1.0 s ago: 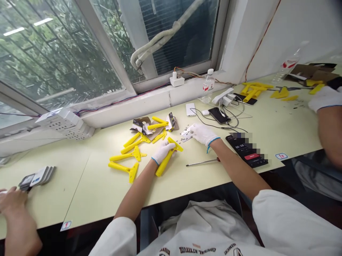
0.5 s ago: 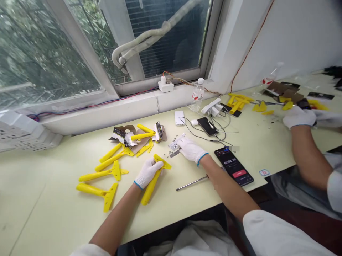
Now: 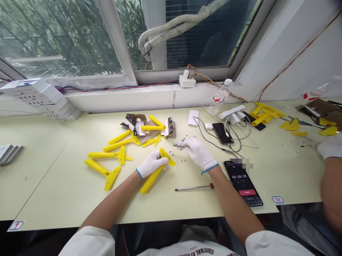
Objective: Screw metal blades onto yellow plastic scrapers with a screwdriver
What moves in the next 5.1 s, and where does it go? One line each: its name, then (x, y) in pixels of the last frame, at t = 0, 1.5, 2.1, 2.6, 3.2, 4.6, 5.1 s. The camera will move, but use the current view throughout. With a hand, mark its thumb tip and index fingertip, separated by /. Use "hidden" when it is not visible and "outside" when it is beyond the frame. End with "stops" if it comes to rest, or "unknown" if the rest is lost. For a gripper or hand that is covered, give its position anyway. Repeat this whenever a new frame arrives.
yellow plastic scraper handle: (156, 174) (152, 186) (151, 186) (151, 182) (155, 180) stops
metal scraper blade: (181, 144) (169, 161) (168, 163) (161, 159) (164, 157) stops
left hand: (168, 160)/(166, 164) (170, 178)/(174, 178) (169, 178)/(172, 179) (169, 167)/(166, 167) (164, 161)/(165, 161) (168, 162)/(167, 164) (169, 162)/(167, 164)
right hand: (183, 147)/(182, 146) (169, 164)/(164, 155) (168, 165)/(164, 159) (165, 165)/(167, 165) (170, 163)/(173, 165) (171, 167)/(175, 167) (171, 167)/(173, 166)

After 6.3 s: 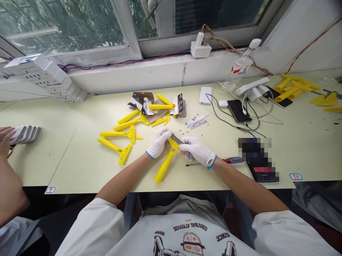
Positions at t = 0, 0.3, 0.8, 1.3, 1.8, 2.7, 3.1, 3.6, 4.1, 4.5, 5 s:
yellow plastic scraper handle: (167, 161) (168, 161) (166, 155) (161, 153) (164, 158) stops
yellow plastic clamp plate: (167, 119) (167, 119) (167, 119) (167, 119) (167, 119) (167, 121) (167, 128) (168, 133) (177, 139) (172, 141) (175, 144)
left hand: (172, 132)/(172, 137) (161, 126)/(161, 123) (177, 136)/(177, 139) (177, 136)/(175, 139) (168, 129)/(169, 130) (170, 134)/(169, 128) (167, 131)/(169, 126) (166, 128)/(164, 126) (172, 133)/(172, 135) (165, 133)/(168, 134) (170, 134)/(167, 139)
right hand: (180, 148)/(183, 150) (180, 148)/(183, 151) (181, 143)/(183, 147) (200, 128)/(198, 128) (177, 148)/(184, 153) unknown

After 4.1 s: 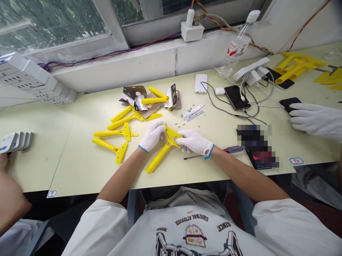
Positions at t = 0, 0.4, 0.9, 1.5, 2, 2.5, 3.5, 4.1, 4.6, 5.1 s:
left hand: (166, 128)/(166, 130) (160, 128)/(163, 129) (165, 129)/(162, 135) (164, 125)/(162, 133) (168, 127)/(168, 130) (169, 131)/(170, 125) (163, 135)/(164, 133) (166, 130)/(165, 134) (173, 134)/(173, 138) (174, 137)/(174, 139)

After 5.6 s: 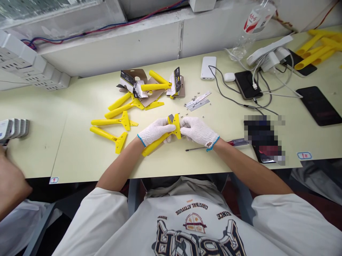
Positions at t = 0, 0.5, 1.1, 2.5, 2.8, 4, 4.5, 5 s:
metal scraper blade: (173, 119) (172, 119) (172, 119) hidden hidden (176, 121) (178, 125) (178, 125)
right hand: (181, 130)/(179, 131) (181, 131)/(180, 131) (177, 127)/(180, 129) (180, 128)/(177, 122) (181, 126)/(177, 124) (179, 128)/(176, 125) (194, 112)/(189, 110) (193, 117)/(197, 118)

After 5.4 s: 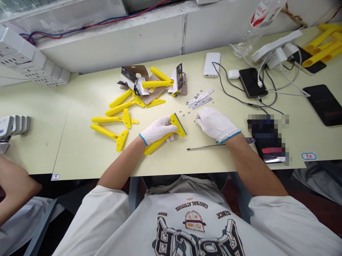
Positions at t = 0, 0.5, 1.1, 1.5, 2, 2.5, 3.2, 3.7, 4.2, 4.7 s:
yellow plastic scraper handle: (161, 140) (165, 143) (166, 144) (164, 140) (167, 136) (169, 132) (164, 132) (164, 132) (165, 135) (165, 138)
metal scraper blade: (181, 124) (181, 123) (181, 121) (181, 120) (184, 121) (184, 119) (173, 108) (172, 109) (171, 110) (174, 113)
yellow plastic clamp plate: (178, 125) (181, 129) (183, 131) (180, 124) (181, 125) (181, 121) (172, 113) (171, 113) (171, 115) (173, 117)
small metal nut: (196, 121) (179, 125) hidden hidden hidden hidden hidden hidden hidden hidden
small metal screw: (189, 112) (189, 112) (189, 112) (189, 112) (189, 112) (189, 112) (189, 112) (188, 108) (178, 117) (180, 116)
left hand: (179, 130)/(181, 128) (184, 133)/(183, 132) (184, 135)/(184, 135) (182, 128)/(181, 127) (178, 128)/(176, 116) (172, 128)/(178, 118) (175, 124)/(176, 119) (175, 123)/(179, 118) (176, 126)/(175, 129) (176, 128)/(173, 136)
right hand: (190, 120)/(196, 117) (181, 125)/(181, 127) (184, 122)/(185, 114) (182, 126)/(182, 120) (183, 129)/(181, 128) (183, 119)/(181, 122) (189, 116)/(190, 112) (185, 111)/(186, 106) (181, 120)/(180, 121) (177, 121)/(179, 116)

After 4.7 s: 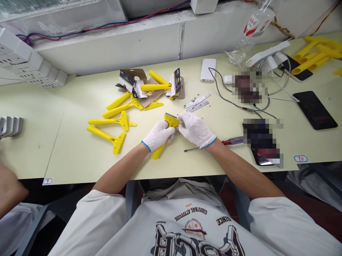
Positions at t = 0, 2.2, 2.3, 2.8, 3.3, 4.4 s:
small metal screw: (178, 119) hidden (186, 111) (180, 123) (180, 124) hidden
left hand: (174, 131)/(170, 139) (176, 132)/(175, 136) (176, 132)/(175, 136) (175, 133)/(172, 138) (175, 135)/(173, 141) (171, 128)/(175, 123)

